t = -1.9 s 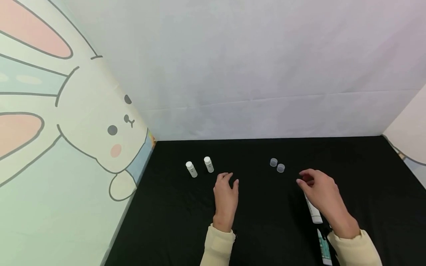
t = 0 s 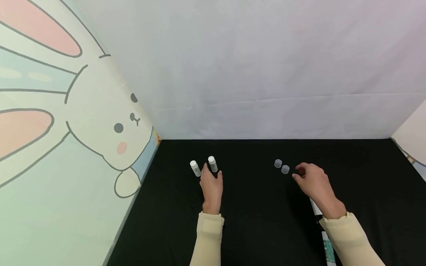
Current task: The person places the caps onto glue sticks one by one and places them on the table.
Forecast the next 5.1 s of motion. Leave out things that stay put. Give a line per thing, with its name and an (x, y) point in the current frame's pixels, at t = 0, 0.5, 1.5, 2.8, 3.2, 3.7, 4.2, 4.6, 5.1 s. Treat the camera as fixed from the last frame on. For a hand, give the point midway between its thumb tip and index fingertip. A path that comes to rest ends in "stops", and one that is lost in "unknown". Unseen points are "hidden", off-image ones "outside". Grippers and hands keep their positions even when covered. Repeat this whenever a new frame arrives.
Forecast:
white glue stick: (213, 164) (213, 164) (214, 164) (219, 166) (225, 167) (239, 171) (248, 176) (256, 180) (261, 182)
left hand: (212, 169) (213, 166) (215, 165) (221, 167) (228, 168) (241, 173) (251, 178) (259, 182) (265, 186)
right hand: (298, 175) (293, 172) (287, 172) (289, 170) (289, 170) (288, 172) (287, 172) stops

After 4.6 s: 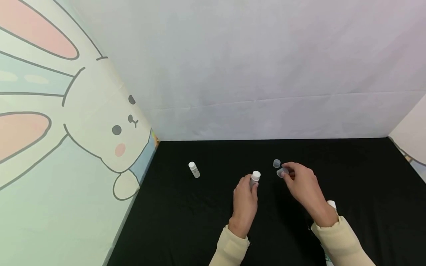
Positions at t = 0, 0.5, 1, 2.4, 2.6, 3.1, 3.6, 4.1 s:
white glue stick: (254, 180) (260, 183) (264, 185) (268, 187) (268, 187) (269, 188) (270, 189) (272, 190)
clear plastic cap: (282, 173) (281, 174) (280, 175) (276, 178) (276, 179) (275, 181) stops
left hand: (258, 183) (264, 186) (268, 188) (273, 190) (273, 191) (274, 192) (276, 193) (278, 196)
right hand: (284, 173) (283, 173) (283, 175) (279, 179) (278, 179) (276, 182) stops

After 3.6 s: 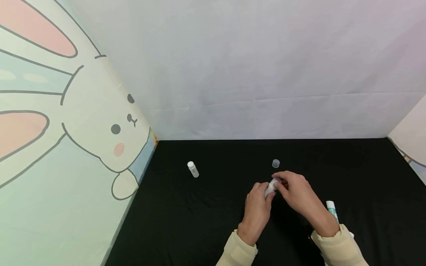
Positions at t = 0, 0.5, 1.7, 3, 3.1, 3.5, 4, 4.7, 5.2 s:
white glue stick: (270, 189) (271, 191) (274, 193) (288, 191) (291, 190) (297, 189) (304, 185) (307, 180) (307, 178)
clear plastic cap: (275, 183) (275, 185) (278, 187) (294, 183) (297, 182) (303, 181) (309, 177) (310, 172) (311, 170)
left hand: (276, 193) (278, 196) (279, 199) (292, 194) (292, 194) (298, 195) (303, 192) (306, 188) (307, 186)
right hand: (276, 184) (277, 185) (278, 187) (296, 182) (298, 181) (306, 179) (312, 175) (314, 170) (314, 167)

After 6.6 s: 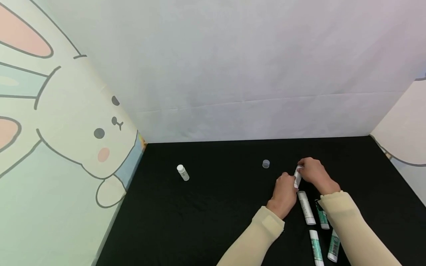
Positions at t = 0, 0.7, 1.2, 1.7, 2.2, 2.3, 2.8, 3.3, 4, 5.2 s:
left hand: (299, 189) (289, 182) (275, 180) (261, 178) (249, 177) (246, 177) (233, 177) (221, 179) (207, 181) (182, 183)
right hand: (304, 168) (303, 165) (289, 165) (278, 167) (274, 167) (273, 167) (269, 167) stops

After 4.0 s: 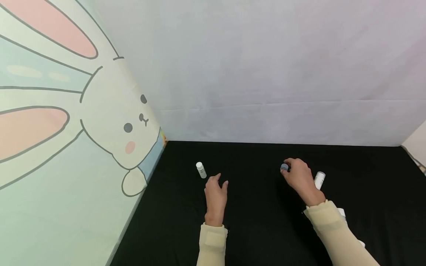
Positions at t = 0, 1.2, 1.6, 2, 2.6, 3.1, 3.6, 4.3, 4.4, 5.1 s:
white glue stick: (201, 170) (201, 170) (201, 170) (201, 170) (200, 170) (201, 170) (209, 173) (230, 176) (234, 177) (250, 183)
left hand: (224, 180) (200, 180) (199, 176) (199, 174) (203, 173) (203, 173) (211, 176) (232, 179) (236, 180) (253, 186)

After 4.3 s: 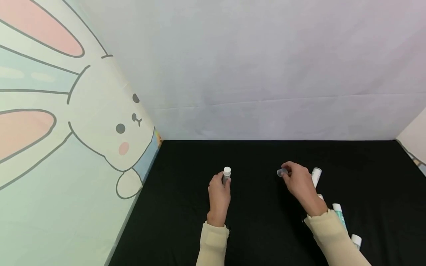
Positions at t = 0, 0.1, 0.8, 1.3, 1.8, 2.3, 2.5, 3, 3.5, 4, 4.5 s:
white glue stick: (226, 175) (230, 176) (248, 181) (252, 183) (254, 184) (257, 184) (257, 184) (259, 185) (261, 186) (263, 188) (265, 189)
clear plastic cap: (282, 172) (281, 172) (279, 173) (277, 173) (273, 175) (271, 176) (269, 176) (268, 177) (268, 180) (269, 182) (270, 183)
left hand: (228, 178) (233, 179) (250, 184) (255, 186) (258, 188) (260, 189) (261, 189) (263, 189) (265, 191) (267, 192) (269, 195)
right hand: (284, 171) (284, 172) (281, 172) (280, 172) (275, 174) (274, 174) (273, 175) (272, 176) (270, 178) stops

